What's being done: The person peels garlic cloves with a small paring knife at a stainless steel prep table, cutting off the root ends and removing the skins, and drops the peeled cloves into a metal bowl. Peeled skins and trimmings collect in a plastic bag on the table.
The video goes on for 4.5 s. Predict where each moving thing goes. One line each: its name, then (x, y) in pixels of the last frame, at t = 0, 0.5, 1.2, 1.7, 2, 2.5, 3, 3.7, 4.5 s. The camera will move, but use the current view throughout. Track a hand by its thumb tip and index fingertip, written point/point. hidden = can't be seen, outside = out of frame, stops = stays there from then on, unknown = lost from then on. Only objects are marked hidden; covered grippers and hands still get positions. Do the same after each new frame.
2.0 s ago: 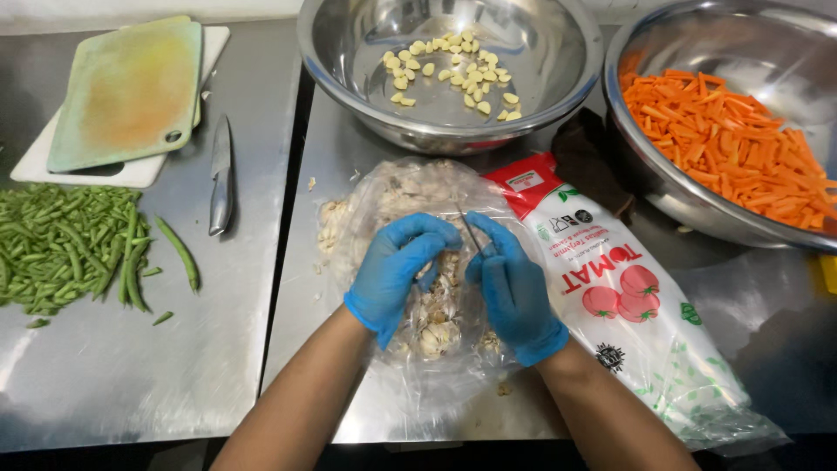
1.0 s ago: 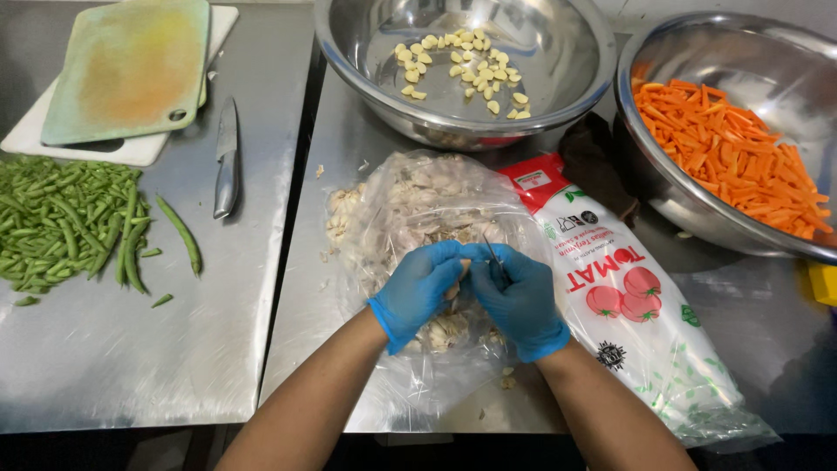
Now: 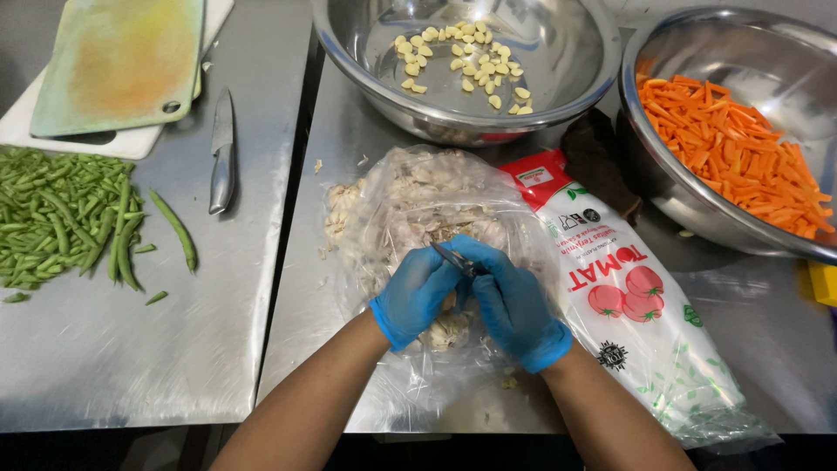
small paring knife: (471, 268) (463, 268) (477, 265) (484, 268) (494, 261) (483, 263) (481, 264) (485, 263) (499, 259)
garlic clove: (456, 256) (444, 257) (450, 242) (458, 233) (455, 227) (460, 233) (457, 235) (464, 230) (464, 234)
left hand: (458, 265)/(475, 275) (455, 263)/(457, 280) (464, 250)/(447, 234) (458, 242)/(456, 224) (453, 238)/(448, 224) (461, 242)/(450, 229) (463, 242)/(457, 224) (457, 240)/(464, 221) (455, 231)/(470, 229)
right hand: (481, 278)/(461, 244) (476, 282)/(456, 242) (486, 259)/(456, 256) (500, 245)/(468, 268) (506, 251)/(484, 221) (486, 261)/(467, 232) (489, 261)/(469, 238) (490, 260)/(475, 231) (508, 248)/(491, 228)

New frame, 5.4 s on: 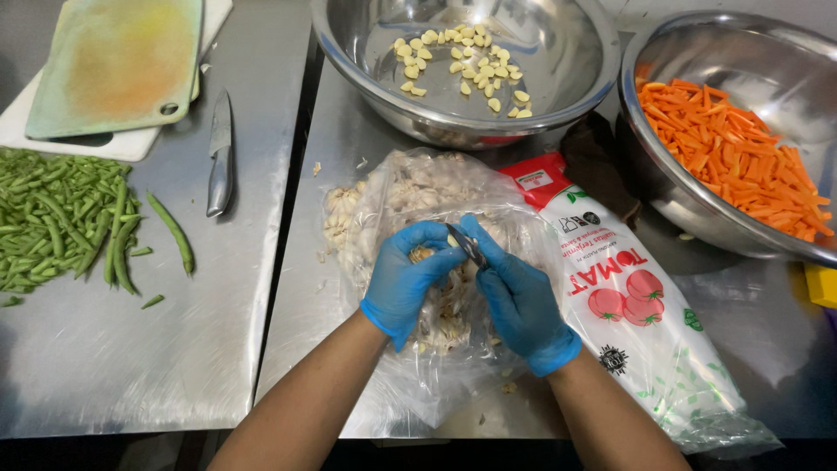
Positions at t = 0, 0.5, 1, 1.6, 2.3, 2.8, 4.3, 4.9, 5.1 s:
right hand: (484, 276)/(475, 226) (484, 282)/(470, 244) (486, 273)/(473, 234) (483, 274)/(472, 234) (487, 282)/(472, 244) (490, 269)/(476, 235) stops

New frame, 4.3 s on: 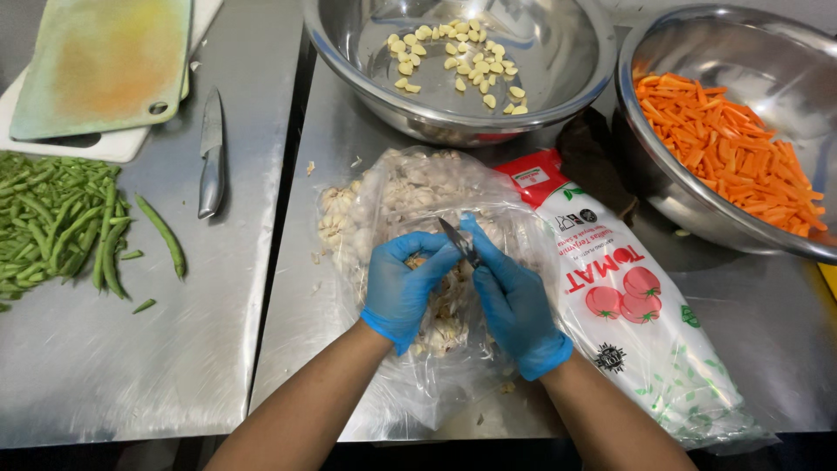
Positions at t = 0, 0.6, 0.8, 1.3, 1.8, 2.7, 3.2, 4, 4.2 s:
garlic clove: (463, 241) (461, 241) (462, 244) (461, 244) (467, 241) (459, 242) (451, 259) (468, 252) (465, 251)
left hand: (453, 252)/(457, 247) (450, 244)/(455, 234) (451, 248)/(457, 241) (446, 247)/(452, 242) (450, 248)/(457, 242) (454, 246)/(460, 234) (440, 241)/(449, 233) (459, 265)/(462, 253) (456, 267)/(461, 257)
right hand: (480, 273)/(473, 225) (481, 278)/(473, 227) (480, 274)/(469, 227) (478, 276)/(468, 229) (479, 272)/(471, 237) (489, 257)/(472, 238) (483, 267)/(468, 246) (488, 279)/(482, 221) (483, 279)/(473, 224)

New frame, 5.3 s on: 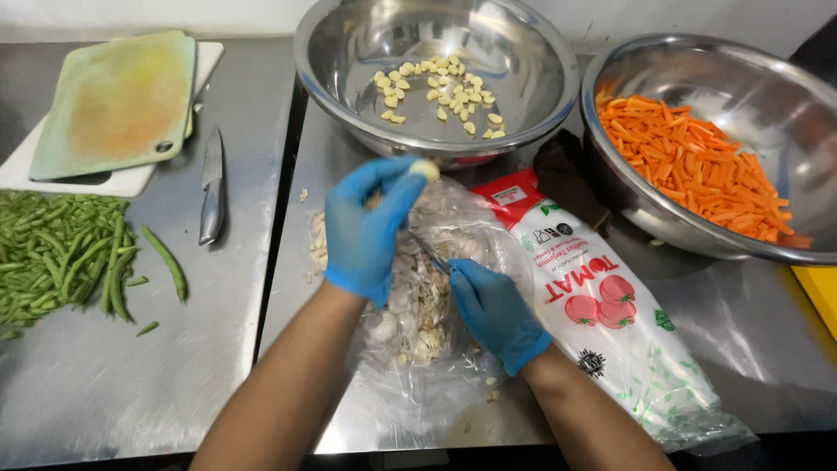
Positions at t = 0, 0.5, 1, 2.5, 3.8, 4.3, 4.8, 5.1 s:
small paring knife: (445, 267) (469, 256) (472, 282) (447, 328) (496, 275) (477, 280) (468, 300) (458, 290)
garlic clove: (424, 170) (435, 139) stops
garlic clove: hidden (428, 232) (447, 278) (446, 311) (466, 274) (426, 268) (434, 269) (440, 271)
unpeeled garlic clove: hidden (408, 227) (427, 278) hidden (424, 290) (402, 278) (409, 287) (414, 292)
left hand: (414, 185)/(414, 169) (424, 234)/(423, 226) (442, 286)/(451, 263) (444, 332)/(461, 308) (441, 299)/(445, 279) (437, 276)/(429, 254) (443, 283)/(444, 255) (430, 289)/(442, 252)
right hand: (456, 276)/(448, 265) (475, 266)/(462, 246) (458, 289)/(456, 268) (459, 335)/(444, 286) (465, 284)/(470, 268) (474, 283)/(455, 264) (455, 310)/(452, 263) (459, 297)/(455, 256)

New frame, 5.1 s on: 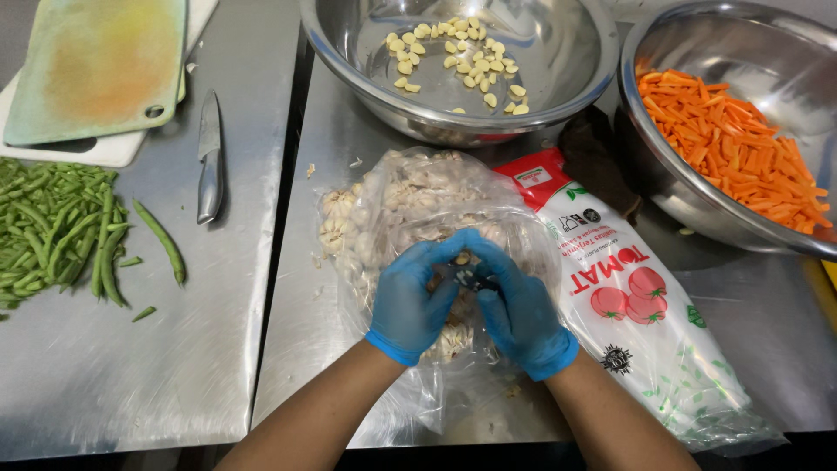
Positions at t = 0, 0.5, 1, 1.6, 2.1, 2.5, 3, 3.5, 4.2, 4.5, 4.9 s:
unpeeled garlic clove: (433, 281) (437, 282) (441, 282) (432, 279) (423, 265) (422, 262) (418, 269) (421, 267) (419, 274) stops
left hand: (450, 278)/(465, 239) (461, 278)/(461, 259) (469, 278)/(467, 244) (466, 268)/(460, 250) (453, 262)/(456, 256) (444, 263)/(450, 247) (445, 266)/(457, 250) (452, 262)/(462, 249) (453, 274)/(464, 256) (452, 269)/(461, 254) (458, 275)/(469, 257)
right hand: (482, 288)/(478, 243) (478, 285)/(472, 255) (490, 277)/(476, 259) (501, 261)/(480, 258) (504, 269)/(480, 267) (503, 278)/(503, 225) (477, 290)/(473, 244) (486, 280)/(478, 240) (486, 295)/(476, 247) (480, 295)/(472, 248) (480, 284)/(476, 244)

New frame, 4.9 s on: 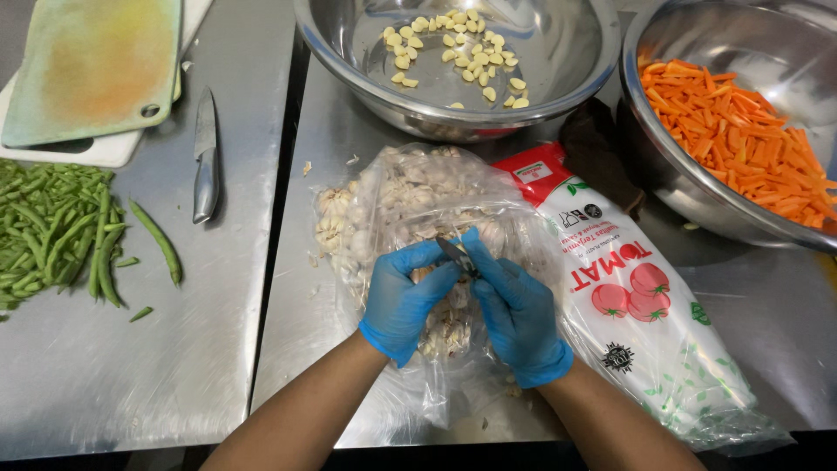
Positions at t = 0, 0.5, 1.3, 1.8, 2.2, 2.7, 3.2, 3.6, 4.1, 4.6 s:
small paring knife: (469, 270) (481, 262) (470, 269) (473, 266) (471, 269) (490, 273) (492, 271) (474, 275) (471, 273) (479, 269)
left hand: (456, 273)/(466, 254) (454, 259)/(465, 245) (454, 266)/(459, 252) (455, 262)/(462, 247) (454, 262)/(460, 247) (450, 255)/(463, 246) (454, 265)/(459, 239) (447, 275)/(455, 248) (451, 272)/(453, 257) (462, 267)/(467, 251)
right hand: (478, 282)/(473, 241) (491, 273)/(476, 242) (478, 284)/(474, 241) (482, 281)/(472, 240) (479, 282)/(472, 240) (498, 267)/(472, 248) (499, 278)/(512, 211) (481, 287)/(469, 243) (483, 287)/(471, 244) (486, 281)/(476, 242)

